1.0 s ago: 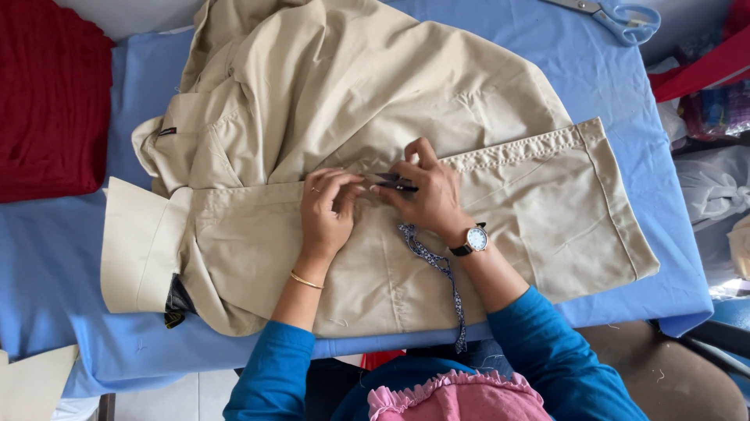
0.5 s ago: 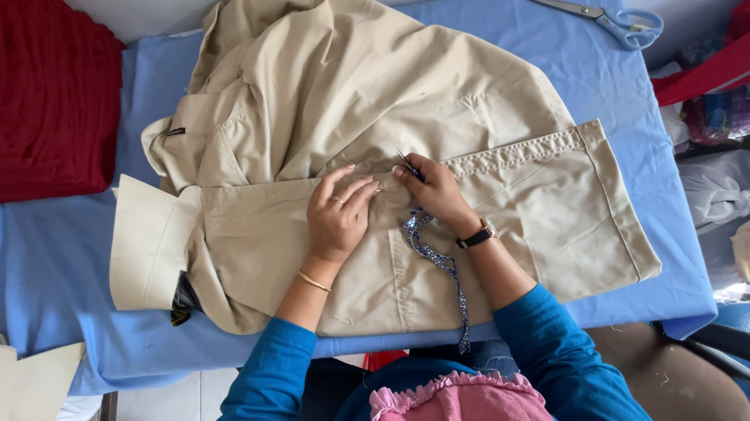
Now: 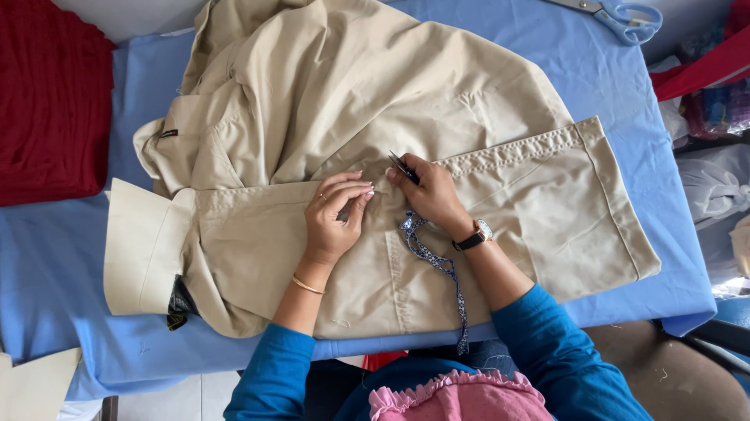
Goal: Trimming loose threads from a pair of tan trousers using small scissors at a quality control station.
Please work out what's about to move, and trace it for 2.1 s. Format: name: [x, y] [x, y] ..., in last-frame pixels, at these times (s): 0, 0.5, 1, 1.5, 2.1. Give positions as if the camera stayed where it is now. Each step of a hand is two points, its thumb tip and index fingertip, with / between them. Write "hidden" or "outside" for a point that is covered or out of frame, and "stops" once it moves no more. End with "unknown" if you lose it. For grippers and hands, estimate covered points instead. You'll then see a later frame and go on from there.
small black thread snips with patterned strap: [405, 170] [408, 170] [388, 206] [519, 246] [676, 293]
left hand: [372, 188]/[372, 190] [302, 228]/[312, 229] [317, 409]/outside [304, 365]/[302, 351] [221, 307]/[195, 297]
right hand: [389, 174]/[396, 176] [390, 173]/[398, 174] [366, 205]/[364, 190] [389, 342]/[400, 344] [646, 287]/[678, 272]

